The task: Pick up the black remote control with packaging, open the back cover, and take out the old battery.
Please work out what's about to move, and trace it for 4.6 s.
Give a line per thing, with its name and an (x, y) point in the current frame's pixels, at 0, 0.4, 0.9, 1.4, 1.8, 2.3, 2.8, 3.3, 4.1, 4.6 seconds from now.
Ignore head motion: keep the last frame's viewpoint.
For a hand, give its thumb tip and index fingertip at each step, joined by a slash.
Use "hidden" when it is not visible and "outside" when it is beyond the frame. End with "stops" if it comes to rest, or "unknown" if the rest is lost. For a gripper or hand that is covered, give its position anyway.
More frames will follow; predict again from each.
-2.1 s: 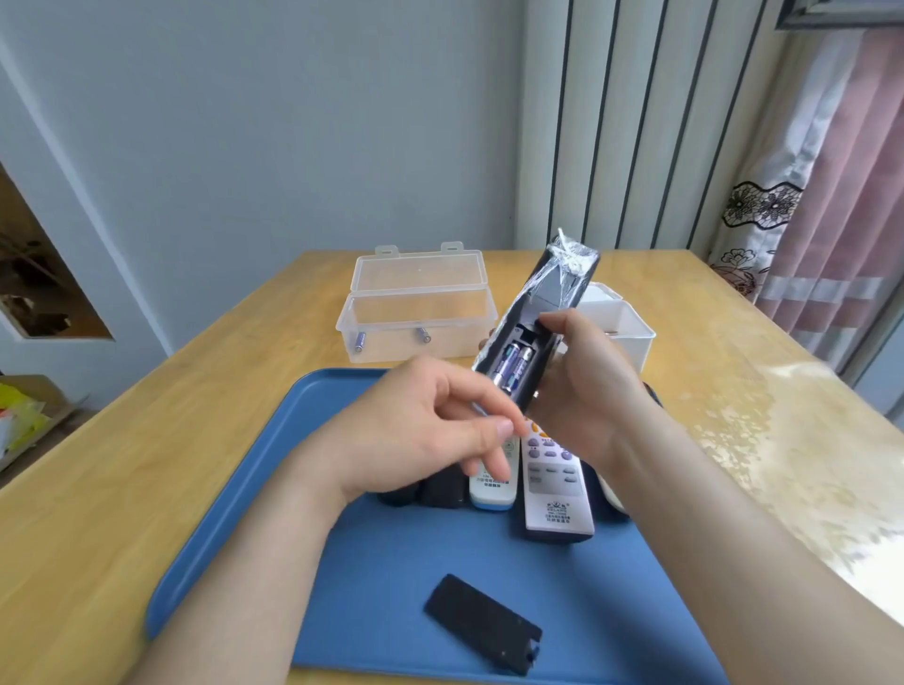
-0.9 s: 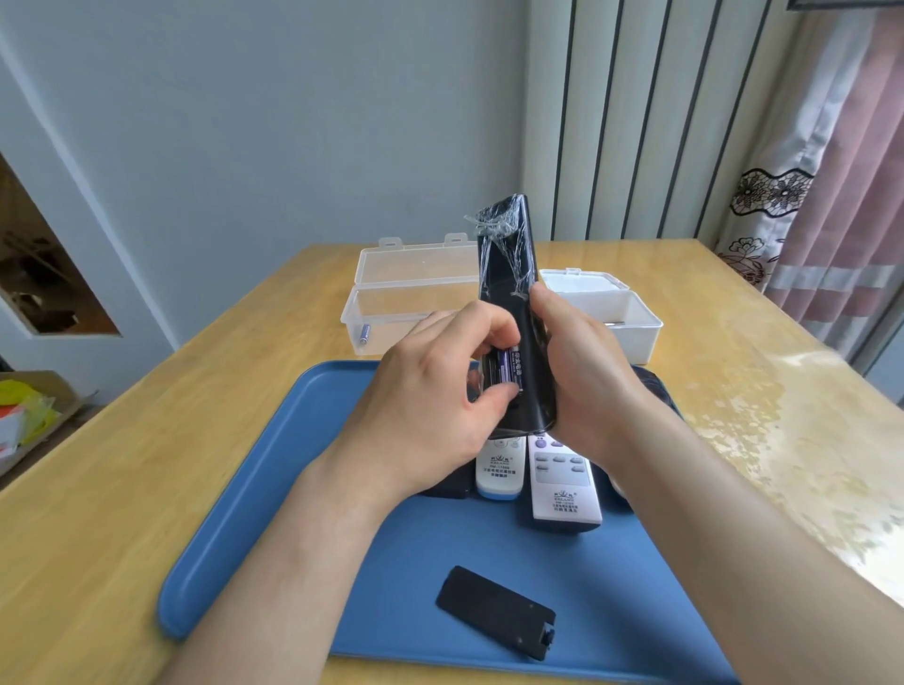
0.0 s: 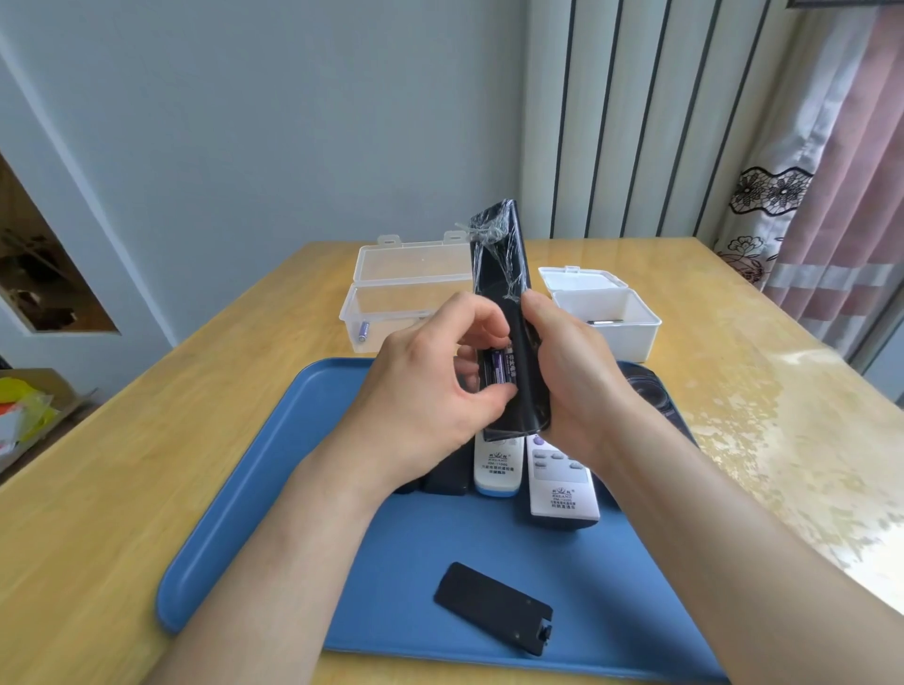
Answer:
black remote in plastic wrap: (507, 315) (489, 332) (484, 343) (483, 347) (486, 338) (500, 315) (466, 330) (445, 302) (500, 454) (510, 450)
purple battery: (508, 367) (488, 392) (484, 397) (480, 401) (478, 401) (390, 363) hidden hidden hidden hidden
purple battery: (497, 367) hidden hidden hidden hidden (497, 368) (530, 380) (497, 303) (496, 319) (495, 329)
left hand: (510, 381)/(508, 335) (477, 356)/(493, 331) (477, 368)/(490, 340) (462, 368)/(485, 345) (474, 360)/(491, 335) (412, 342)/(403, 286) (469, 327)/(477, 262) (488, 315)/(480, 301) (486, 323)/(488, 310) (495, 337)/(487, 321)
right hand: (515, 296)/(482, 310) (490, 313)/(483, 338) (482, 325)/(469, 347) (486, 331)/(465, 349) (493, 321)/(468, 339) (514, 289)/(465, 309) (495, 368)/(452, 321) (508, 303)/(474, 274) (505, 244)/(434, 323) (507, 247)/(459, 332)

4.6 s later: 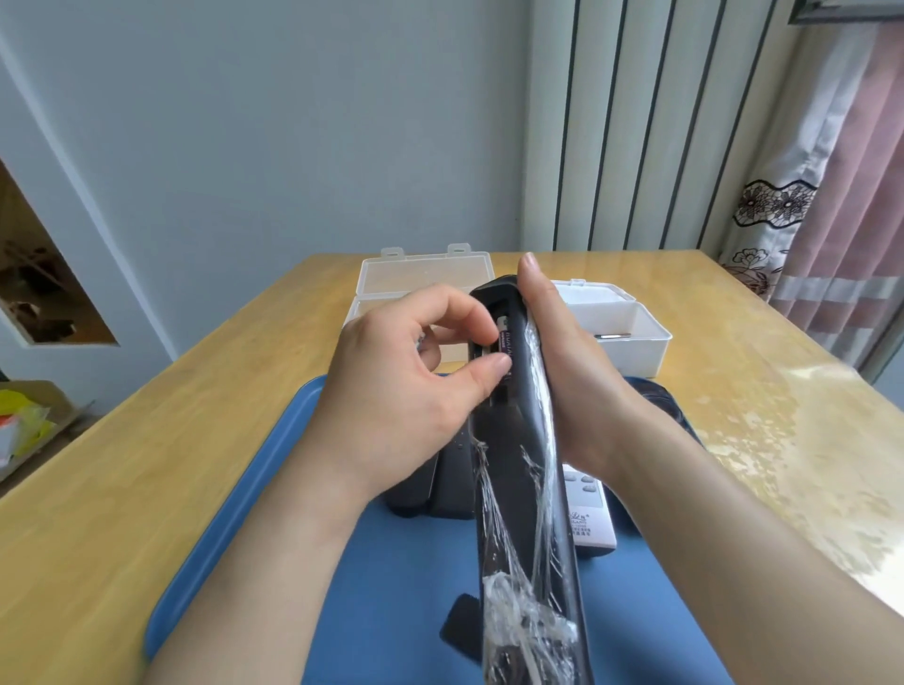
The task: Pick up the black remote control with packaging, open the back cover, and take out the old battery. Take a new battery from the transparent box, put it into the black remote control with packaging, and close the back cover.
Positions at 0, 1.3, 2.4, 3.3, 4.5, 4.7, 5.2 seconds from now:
black remote in plastic wrap: (520, 473) (505, 511) (474, 483) (482, 471) stops
purple battery: hidden (457, 379) (404, 382) (601, 332) hidden hidden hidden
purple battery: (503, 346) hidden (576, 339) (618, 330) hidden hidden hidden
purple battery: hidden hidden (433, 332) (433, 332) (419, 282) (439, 248) (467, 323)
purple battery: (365, 347) (365, 347) (365, 347) hidden hidden (403, 290) (419, 339)
left hand: (505, 355)/(497, 339) (485, 350)/(503, 337) (426, 357)/(441, 344) (491, 272)/(505, 282) (360, 323)/(370, 334) (397, 285)/(411, 291) (462, 300)/(473, 330)
right hand: (516, 261)/(467, 351) (500, 303)/(444, 354) (570, 352)/(558, 375) (580, 273)/(559, 272) (431, 286)/(426, 297) (448, 257)/(438, 258) (465, 339)/(479, 328)

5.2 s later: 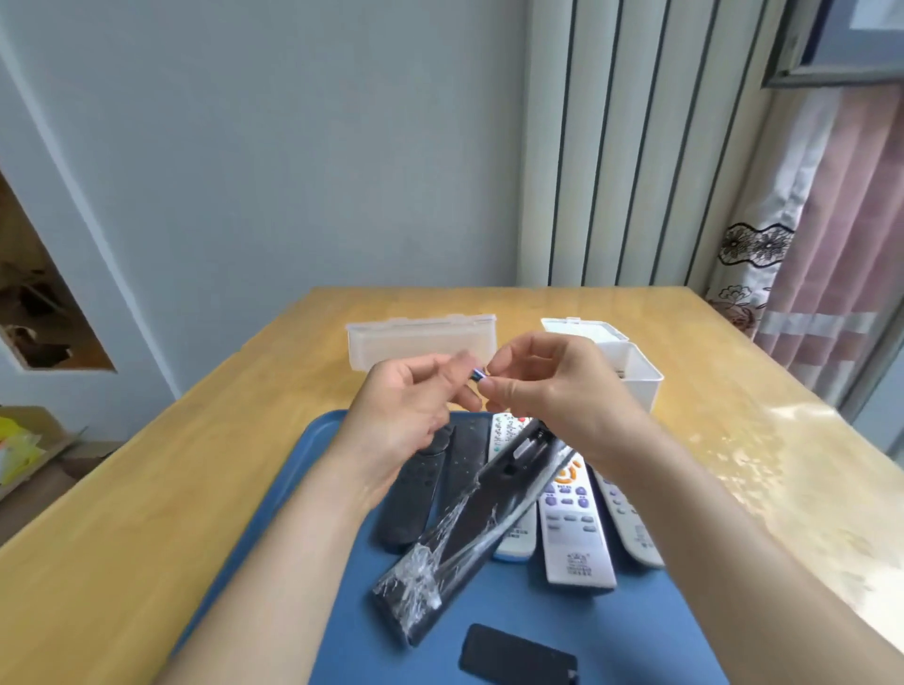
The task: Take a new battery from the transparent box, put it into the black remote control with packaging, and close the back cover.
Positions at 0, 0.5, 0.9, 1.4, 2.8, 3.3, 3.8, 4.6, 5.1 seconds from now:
black remote in plastic wrap: (473, 525) (484, 523) (463, 518) (469, 486) (462, 494) (458, 479) (460, 480) (469, 492) (472, 496)
purple battery: (479, 376) (495, 452) (479, 420) (462, 384) (477, 398) (475, 385) (474, 379) (475, 400) (486, 396)
purple battery: (424, 377) (450, 448) hidden hidden (442, 413) (418, 398) (420, 401) (436, 418) (429, 415)
left hand: (472, 352)/(482, 379) (489, 451)/(493, 446) (476, 425)/(469, 429) (456, 389)/(465, 381) (487, 404)/(480, 394) (489, 398)/(450, 373) (496, 399)/(445, 377) (480, 410)/(492, 357) (474, 380)/(491, 369)
right hand: (475, 387)/(488, 377) (550, 494)/(518, 414) (507, 428)/(496, 380) (477, 360)/(478, 365) (500, 332)/(471, 353) (493, 320)/(455, 347) (460, 374)/(451, 350) (481, 354)/(469, 365) (488, 354)/(467, 361)

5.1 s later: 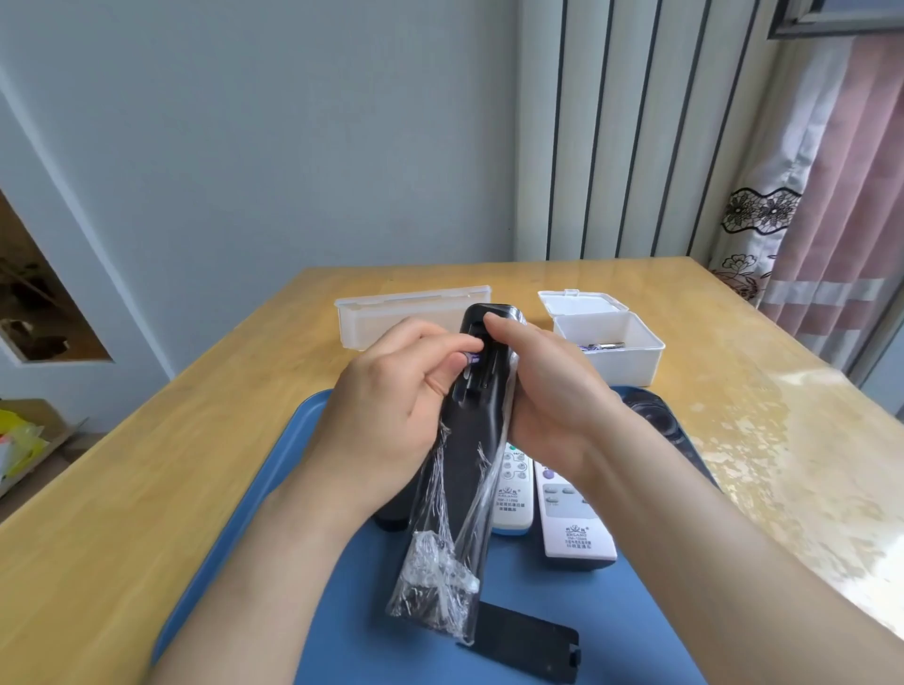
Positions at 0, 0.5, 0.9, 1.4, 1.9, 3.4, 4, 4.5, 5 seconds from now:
black remote in plastic wrap: (463, 466) (458, 462) (457, 457) (436, 470) (472, 380) (453, 285) (477, 276) (467, 286) (448, 293)
purple battery: (472, 360) (464, 360) (463, 347) (455, 361) (526, 316) (474, 332) (491, 319) (481, 325) (464, 335)
purple battery: (416, 384) (408, 381) (403, 376) hidden hidden (435, 344) (445, 347) (468, 348) (450, 345)
left hand: (460, 345)/(480, 335) (454, 369)/(461, 325) (454, 368)/(446, 324) (441, 384)/(436, 340) (484, 428)/(469, 346) (420, 327)/(451, 327) (454, 355)/(454, 343) (477, 364)/(486, 327) (469, 361)/(457, 319)
right hand: (477, 321)/(456, 330) (457, 335)/(442, 333) (449, 360)/(439, 329) (434, 377)/(425, 352) (501, 316)/(502, 291) (460, 338)/(468, 301) (473, 331)/(484, 289) (489, 316)/(474, 296) (477, 318)/(451, 303)

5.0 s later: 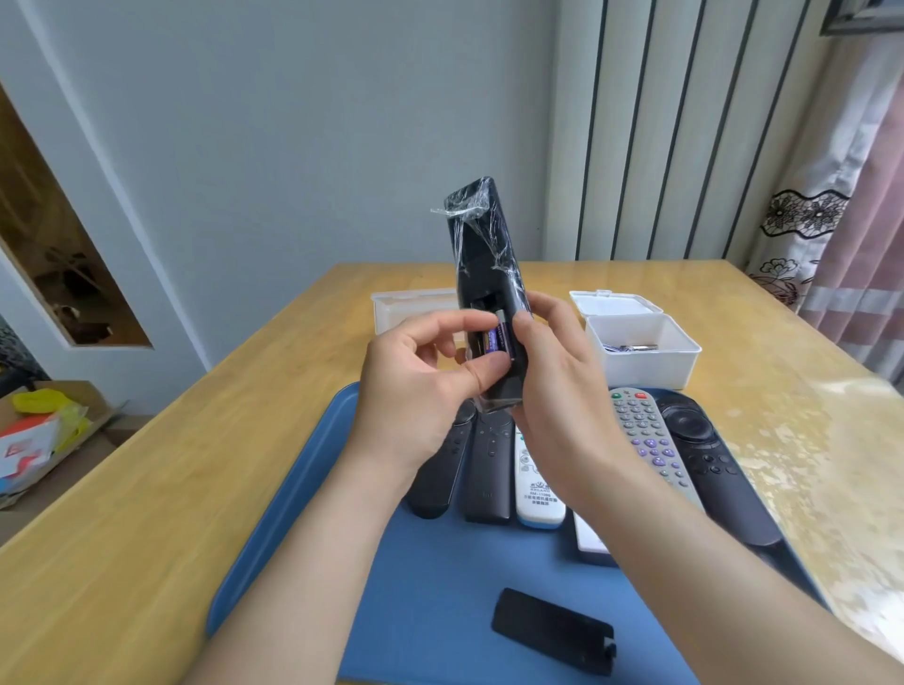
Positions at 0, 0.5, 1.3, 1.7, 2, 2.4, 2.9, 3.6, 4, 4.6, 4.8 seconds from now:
black remote in plastic wrap: (489, 290) (466, 312) (552, 310) (546, 315) (510, 324) (507, 321) (512, 309) (511, 305) (484, 319) (383, 376) (374, 444)
black battery cover: (554, 631) (554, 631) (560, 638) (509, 370) (478, 346) (508, 357) (513, 360) (518, 359) (492, 393) hidden hidden
purple battery: (503, 331) (480, 342) (556, 351) (556, 354) (524, 366) hidden hidden hidden hidden hidden hidden
purple battery: (490, 340) (467, 346) (543, 357) (544, 359) (511, 372) hidden hidden hidden hidden hidden hidden
left hand: (508, 356)/(499, 315) (486, 369)/(469, 319) (570, 643)/(546, 591) (519, 401)/(538, 334) (482, 334)/(466, 310) (516, 349)/(498, 305) (526, 361)/(510, 299) (509, 345)/(489, 285) (473, 334)/(453, 297) (389, 340)/(403, 361) (391, 404)/(388, 417)
right hand: (517, 315)/(491, 300) (469, 355)/(464, 317) (539, 355)/(529, 319) (545, 309)/(518, 318) (526, 299)/(483, 319) (529, 288)/(483, 319) (533, 299)/(497, 312) (522, 300)/(478, 309) (479, 348)/(460, 326) (435, 394)/(403, 369) (450, 437)/(437, 431)

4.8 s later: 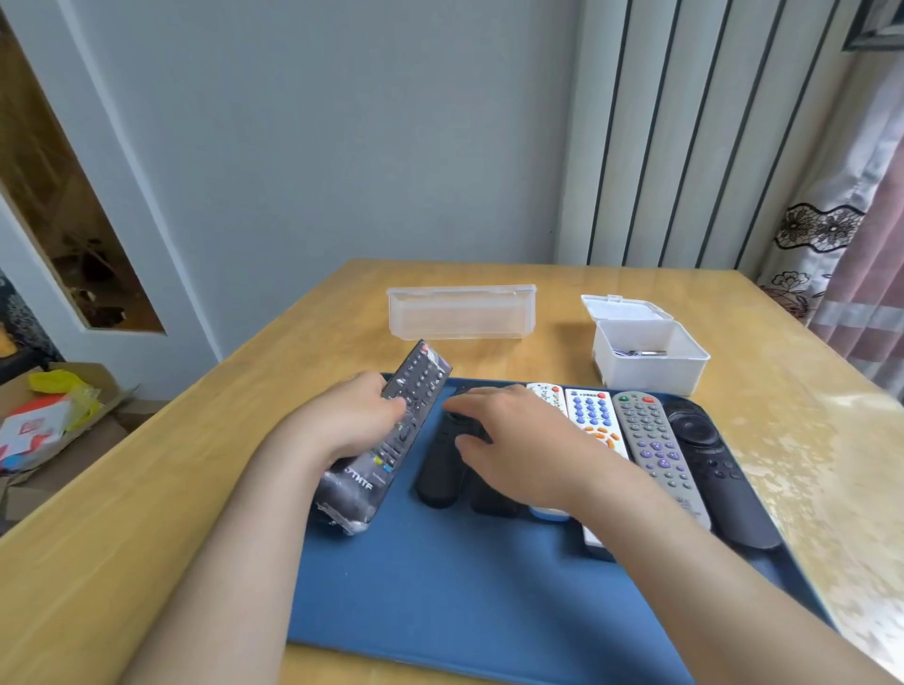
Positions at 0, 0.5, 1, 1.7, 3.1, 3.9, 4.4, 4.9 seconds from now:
black remote in plastic wrap: (384, 435) (396, 469) (404, 473) (407, 480) stops
transparent lidded box: (462, 312) (462, 312) (462, 312) (456, 336) (453, 338) (453, 338) (453, 338) (460, 333)
small white lidded box: (650, 356) (650, 356) (650, 356) (650, 356) (650, 356) (637, 356) (641, 350) (583, 343)
left hand: (404, 396)/(399, 409) (401, 425)/(390, 445) (409, 377)/(417, 379) (385, 337)/(397, 309) (530, 289)/(563, 279) (629, 351)/(634, 333) (595, 338)/(607, 316) (446, 348)/(458, 319)
right hand: (460, 431)/(448, 424) (459, 439)/(453, 442) (491, 398)/(464, 381) (537, 314)/(534, 309) (659, 298)/(667, 308) (641, 341)/(638, 325) (637, 357)/(656, 317) (574, 361)/(609, 305)

